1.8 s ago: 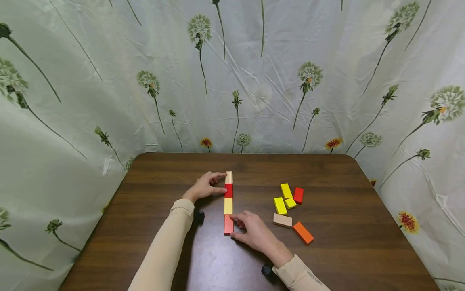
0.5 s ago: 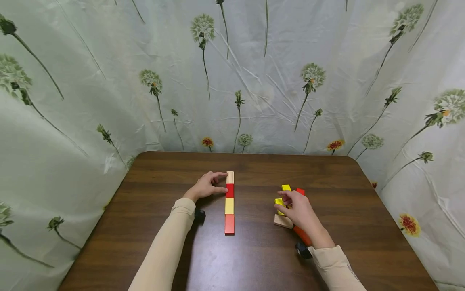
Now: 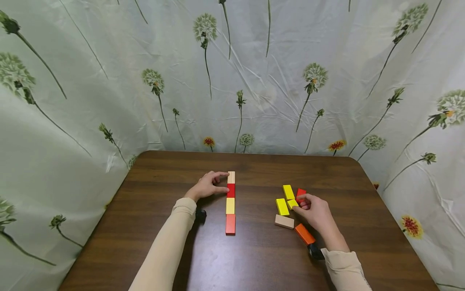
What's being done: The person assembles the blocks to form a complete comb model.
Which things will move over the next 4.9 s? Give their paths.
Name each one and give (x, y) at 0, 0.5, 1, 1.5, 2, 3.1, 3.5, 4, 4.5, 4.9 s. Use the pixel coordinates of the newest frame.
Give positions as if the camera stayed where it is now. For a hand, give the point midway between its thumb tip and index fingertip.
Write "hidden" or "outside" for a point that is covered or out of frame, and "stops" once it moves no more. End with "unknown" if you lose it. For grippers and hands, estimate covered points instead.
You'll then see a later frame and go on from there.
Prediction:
small yellow cube: (293, 205) (293, 205) (293, 205) (293, 205) (293, 205) (292, 204) (293, 203) (289, 200) (273, 207) (264, 217)
right hand: (294, 206) (298, 209) (301, 207) (299, 208) (295, 208) (293, 210) (295, 208) (292, 205) (276, 212) (267, 222)

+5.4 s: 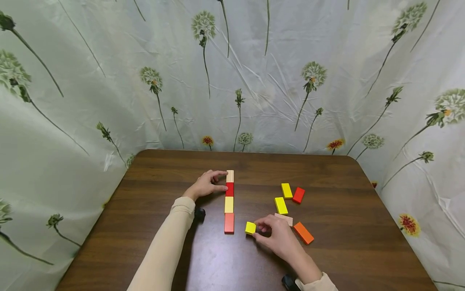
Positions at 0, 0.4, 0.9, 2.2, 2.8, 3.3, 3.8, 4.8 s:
small yellow cube: (251, 229) (240, 237) (233, 243) (229, 239) stops
right hand: (252, 234) (242, 242) (235, 248) (230, 244) (229, 239) (228, 238) (229, 236) (267, 224)

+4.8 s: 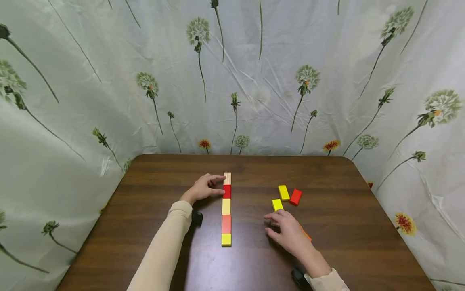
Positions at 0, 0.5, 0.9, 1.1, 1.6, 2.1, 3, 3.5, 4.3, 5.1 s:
plain wooden rectangular block: (280, 222) (280, 222) (277, 224) (276, 225) (276, 226) (274, 227) (271, 228) (264, 232) (242, 255) (232, 260)
right hand: (264, 226) (280, 225) (276, 229) (274, 231) (273, 233) (274, 232) (271, 232) (265, 237) (242, 260) (232, 265)

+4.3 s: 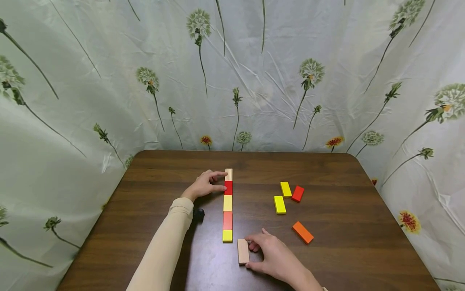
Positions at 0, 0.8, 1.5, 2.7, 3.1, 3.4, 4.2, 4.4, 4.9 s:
plain wooden rectangular block: (243, 251) (233, 256) (230, 254) stops
right hand: (243, 256) (233, 261) (230, 259) (227, 261) (226, 260) (226, 260) (253, 226) (267, 211) (287, 199)

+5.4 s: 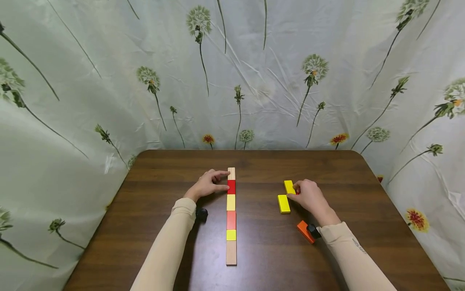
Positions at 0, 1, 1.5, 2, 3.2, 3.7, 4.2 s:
yellow rectangular block: (289, 188) (283, 183) (281, 182) (275, 176) (246, 171) (244, 171) (242, 171)
right hand: (291, 194) (287, 187) (285, 184) (279, 180) (248, 172) stops

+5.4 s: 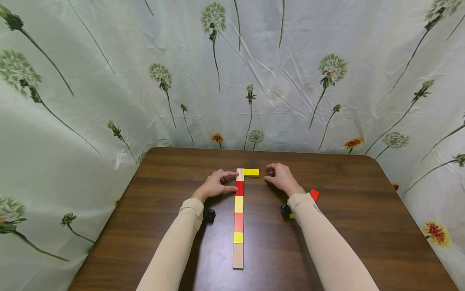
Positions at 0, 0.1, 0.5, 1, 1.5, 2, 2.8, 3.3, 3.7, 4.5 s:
red rectangular block: (314, 195) (314, 195) (314, 195) (314, 195) (314, 195) (314, 199) (312, 199) (309, 196) (308, 194) (296, 185)
right hand: (264, 173) (267, 173) (282, 175) (295, 180) (304, 188) (314, 194) (315, 198) (313, 198) (313, 196) (301, 187)

